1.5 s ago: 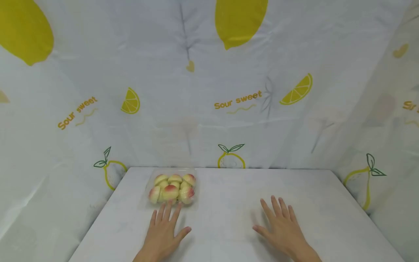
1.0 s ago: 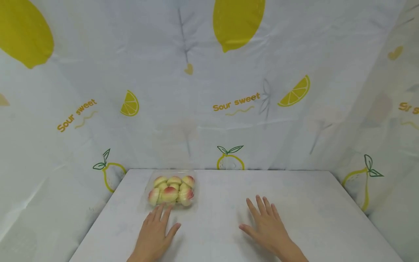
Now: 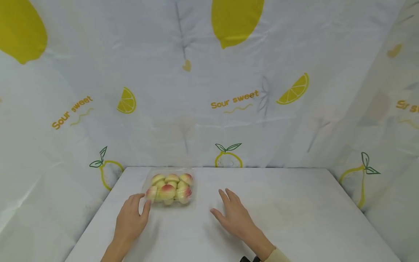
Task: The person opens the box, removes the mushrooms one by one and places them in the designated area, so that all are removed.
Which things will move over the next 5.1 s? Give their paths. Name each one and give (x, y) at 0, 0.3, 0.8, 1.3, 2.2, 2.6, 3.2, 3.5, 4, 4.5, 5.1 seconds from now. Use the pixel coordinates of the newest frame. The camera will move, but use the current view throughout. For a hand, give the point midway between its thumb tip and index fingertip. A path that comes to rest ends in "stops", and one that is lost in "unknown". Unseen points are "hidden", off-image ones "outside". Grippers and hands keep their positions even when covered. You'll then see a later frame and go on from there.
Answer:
clear plastic clamshell box: (170, 188) (170, 188) (170, 188) (170, 188) (171, 187) (174, 188) (181, 189) (185, 189) (191, 190) (199, 190) (209, 191)
yellow mushroom with red-tipped cap: (166, 193) (166, 193) (166, 193) (166, 193) (168, 192) (171, 194) (179, 195) (183, 196) (190, 196) (198, 198) (208, 198)
yellow mushroom with red-tipped cap: (183, 194) (183, 194) (183, 194) (183, 194) (183, 193) (187, 195) (195, 196) (199, 197) (206, 197) (214, 197) (225, 198)
left hand: (151, 200) (147, 195) (148, 189) (151, 187) (155, 188) (158, 191) (165, 192) (170, 192) (176, 193) (184, 194) (194, 194)
right hand: (221, 201) (214, 199) (205, 196) (196, 192) (192, 188) (196, 190) (203, 192) (209, 191) (215, 193) (224, 194) (235, 194)

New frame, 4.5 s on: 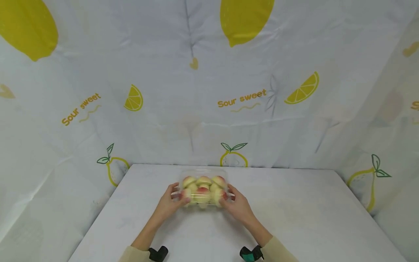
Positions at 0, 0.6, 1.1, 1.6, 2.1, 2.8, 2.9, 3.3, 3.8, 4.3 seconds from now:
clear plastic clamshell box: (204, 189) (214, 190) (221, 192) (228, 194) (230, 197) stops
yellow mushroom with red-tipped cap: (203, 196) (213, 197) (221, 199) (229, 202) (230, 206) stops
yellow mushroom with red-tipped cap: (219, 196) (230, 198) (238, 200) (245, 204) (248, 207) (251, 212) stops
left hand: (188, 192) (199, 192) (206, 195) (212, 198) (214, 200) stops
right hand: (229, 193) (240, 194) (249, 197) (256, 199) (259, 203) (265, 212) stops

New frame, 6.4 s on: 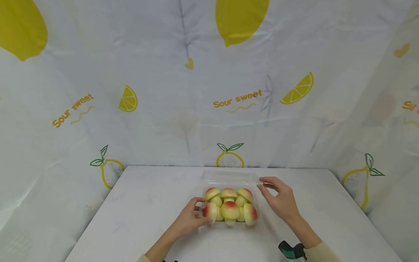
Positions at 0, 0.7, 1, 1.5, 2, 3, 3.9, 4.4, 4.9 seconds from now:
yellow mushroom with red-tipped cap: (248, 214) (248, 214) (248, 214) (248, 215) (249, 215) (250, 221) (250, 222) (246, 223) (246, 223)
right hand: (265, 185) (263, 173) (261, 171) (260, 171) (259, 174) (258, 184) (261, 185) (255, 190) (245, 208)

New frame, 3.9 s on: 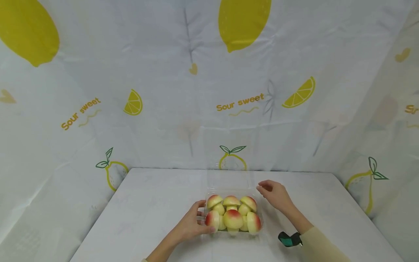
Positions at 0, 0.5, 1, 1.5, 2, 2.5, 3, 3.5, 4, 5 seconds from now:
yellow mushroom with red-tipped cap: (233, 221) (233, 221) (233, 221) (232, 221) (230, 222) (228, 221) (231, 214) (247, 204) (263, 195) (273, 193)
right hand: (263, 187) (258, 192) (247, 210) (239, 222) (234, 224) (232, 221) (236, 212) (251, 200) (267, 192) (277, 189)

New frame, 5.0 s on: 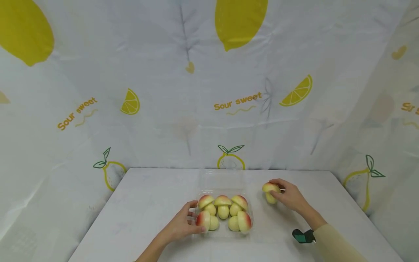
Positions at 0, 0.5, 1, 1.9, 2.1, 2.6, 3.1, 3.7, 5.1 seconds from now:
yellow mushroom with red-tipped cap: (271, 192) (268, 192) (266, 191) (260, 193) stops
right hand: (275, 188) (271, 187) (271, 186) (265, 188) (263, 190) (254, 195) (248, 205) (244, 216) (242, 221)

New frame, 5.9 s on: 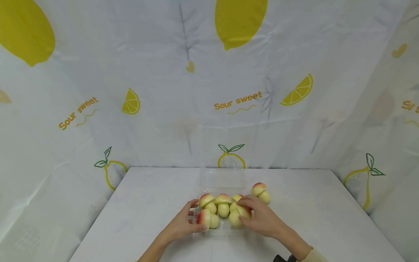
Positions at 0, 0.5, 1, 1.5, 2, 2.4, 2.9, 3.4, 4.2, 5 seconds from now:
yellow mushroom with red-tipped cap: (240, 217) (247, 209) (255, 202) (266, 198) (276, 194) (280, 190) (283, 186) (283, 189) (280, 193) (276, 192)
right hand: (243, 212) (252, 206) (260, 200) (270, 196) (281, 191) (285, 186) (289, 183) (286, 185) (282, 187) (283, 183)

